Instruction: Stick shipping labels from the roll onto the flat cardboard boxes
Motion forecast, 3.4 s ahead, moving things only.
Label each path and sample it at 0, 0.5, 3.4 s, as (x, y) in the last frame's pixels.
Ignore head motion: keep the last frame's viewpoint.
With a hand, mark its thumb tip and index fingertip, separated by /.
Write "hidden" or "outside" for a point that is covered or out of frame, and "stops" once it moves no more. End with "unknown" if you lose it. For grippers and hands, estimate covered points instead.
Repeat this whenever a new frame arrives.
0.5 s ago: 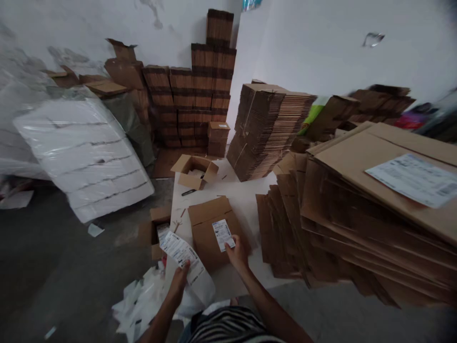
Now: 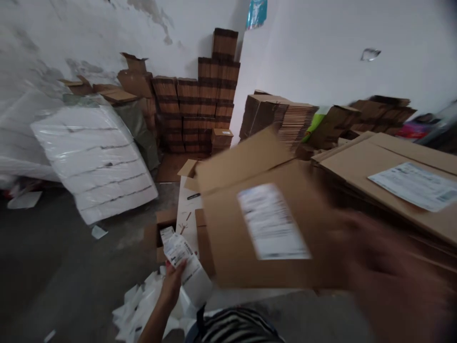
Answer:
strip of white shipping labels: (195, 259) (198, 251) (186, 254)
flat cardboard box with label: (263, 214) (360, 165) (360, 165)

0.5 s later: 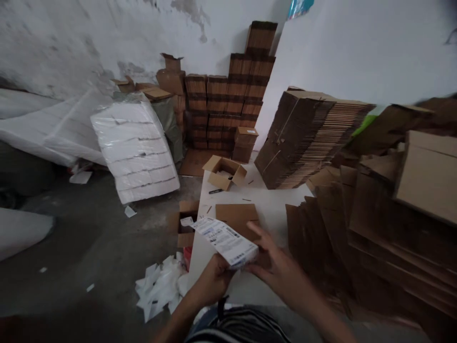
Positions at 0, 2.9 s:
strip of white shipping labels: (223, 241) (204, 244)
left hand: (239, 271)/(242, 257) (210, 250)/(213, 250)
right hand: (255, 264)/(252, 237) (249, 250)/(256, 231)

